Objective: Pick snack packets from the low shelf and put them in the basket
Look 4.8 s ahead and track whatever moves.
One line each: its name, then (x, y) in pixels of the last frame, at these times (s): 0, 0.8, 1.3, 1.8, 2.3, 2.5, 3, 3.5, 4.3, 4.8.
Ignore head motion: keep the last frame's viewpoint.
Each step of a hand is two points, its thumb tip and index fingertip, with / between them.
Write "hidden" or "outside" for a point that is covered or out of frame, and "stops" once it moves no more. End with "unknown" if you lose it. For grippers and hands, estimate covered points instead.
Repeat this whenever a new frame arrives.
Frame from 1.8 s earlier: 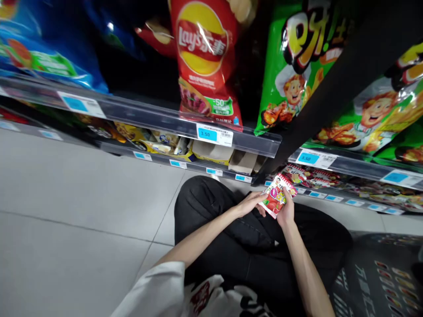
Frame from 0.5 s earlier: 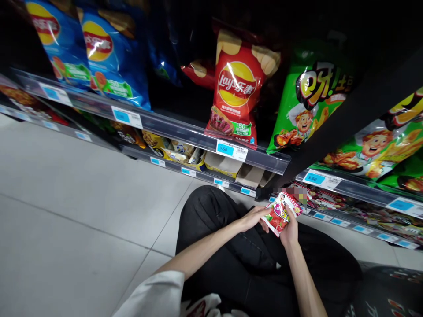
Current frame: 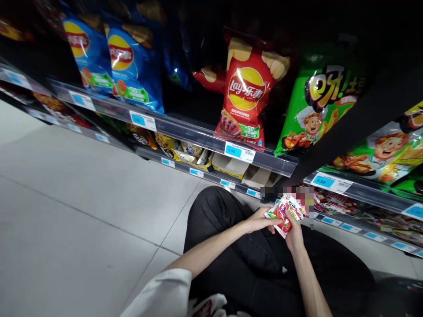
left hand: (285, 223)/(282, 219) (283, 230)/(282, 221) (283, 230)/(281, 221) (284, 232)/(281, 222) (282, 231)/(278, 222) (283, 232)/(278, 222) (283, 231)/(277, 222) (283, 232)/(277, 222) (275, 210)/(274, 215) (274, 227)/(287, 220)
right hand: (285, 210)/(285, 206) (284, 210)/(285, 206) (285, 210)/(285, 206) (285, 210)/(284, 207) (285, 211)/(282, 209) (285, 211)/(282, 208) (285, 211)/(284, 207) (284, 212)/(282, 207) (298, 209)/(289, 209) (298, 209)/(289, 206)

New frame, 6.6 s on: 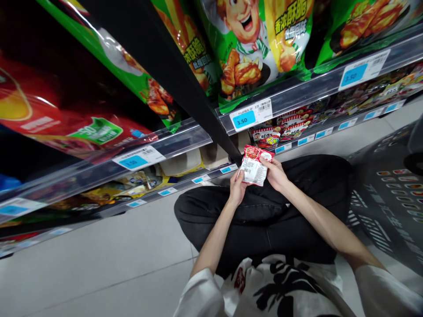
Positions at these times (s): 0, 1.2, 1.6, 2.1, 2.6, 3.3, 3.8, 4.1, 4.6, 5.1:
red and white candy packet: (255, 166) (265, 162) (262, 155) (298, 147) (295, 148) (294, 147) (292, 147) (282, 150) (269, 133) (268, 138)
left hand: (243, 170)/(247, 165) (267, 179)/(252, 161) (263, 171)/(257, 165) (272, 158)/(272, 149) (271, 157)/(275, 145) (272, 155)/(273, 141) (272, 150)/(271, 138) (268, 161)/(270, 141) (268, 159)/(268, 151) (251, 154)/(260, 150)
right hand: (259, 160)/(261, 158) (272, 152)/(263, 155) (259, 165)/(270, 151) (297, 142)/(298, 140) (293, 144)/(293, 142) (291, 145)/(291, 144) (286, 146)/(290, 143) (276, 150)/(283, 141) (257, 138)/(276, 124) (259, 144)/(275, 129)

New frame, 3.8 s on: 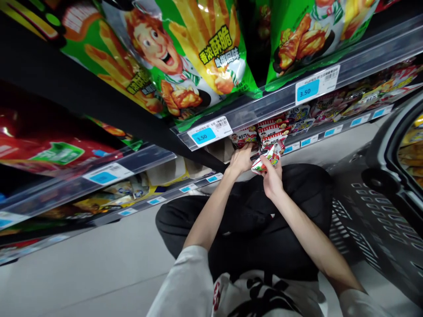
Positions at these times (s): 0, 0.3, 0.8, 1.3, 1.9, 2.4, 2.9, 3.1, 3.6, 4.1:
red and white candy packet: (270, 157) (260, 160) (250, 143) (250, 147) (247, 150) (249, 149) (252, 147) (251, 146) (249, 147) (245, 151)
left hand: (256, 159)/(255, 147) (252, 170)/(254, 150) (252, 168)/(253, 160) (228, 165)/(238, 160) (236, 138)/(244, 130) (245, 151)/(246, 144) (241, 162)/(244, 155) (239, 159)/(244, 152) (240, 154)/(242, 155) (244, 156)/(243, 156)
right hand: (262, 156)/(269, 153) (252, 161)/(262, 151) (239, 148)/(257, 134) (242, 154)/(257, 138) (246, 159)/(254, 145) (246, 157)/(253, 147) (247, 153)/(260, 142) (247, 151)/(260, 142) (249, 155)/(260, 142) (248, 155)/(252, 150)

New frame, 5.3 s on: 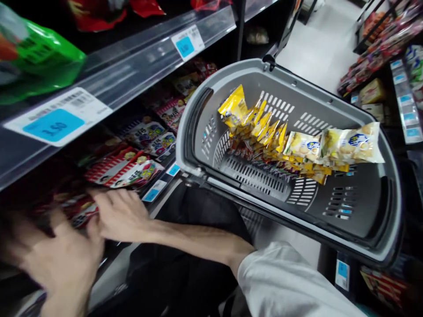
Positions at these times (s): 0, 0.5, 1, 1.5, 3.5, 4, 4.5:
red and white candy packet: (78, 211) (85, 213) (67, 229) stops
pale yellow snack packet with blue logo: (358, 144) (358, 144) (358, 144) hidden (352, 140) (270, 188) (106, 283)
right hand: (94, 213)/(89, 193) (103, 212)/(86, 198) (74, 239)/(68, 222) (119, 258)/(123, 253) (366, 125)/(380, 125) unknown

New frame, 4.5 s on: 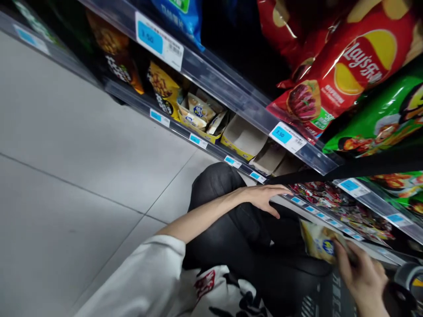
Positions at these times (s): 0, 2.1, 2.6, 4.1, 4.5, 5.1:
pale yellow snack packet with blue logo: (322, 243) (278, 209) (276, 209) (269, 210) (273, 211) (277, 210)
left hand: (279, 219)/(295, 198) (272, 223)/(270, 216) (271, 223)/(269, 216) (267, 221)/(268, 217) unknown
right hand: (324, 240)/(326, 237) (288, 198)/(283, 197) stops

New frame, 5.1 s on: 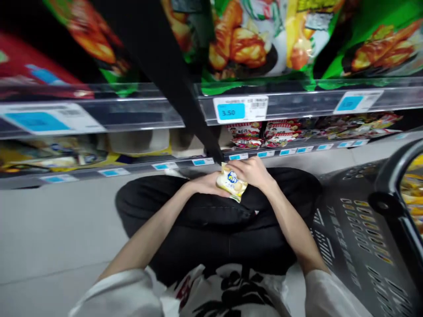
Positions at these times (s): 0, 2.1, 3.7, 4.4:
pale yellow snack packet with blue logo: (232, 181) hidden (262, 212) (275, 191)
left hand: (227, 198)/(234, 182) (117, 182)/(126, 169) unknown

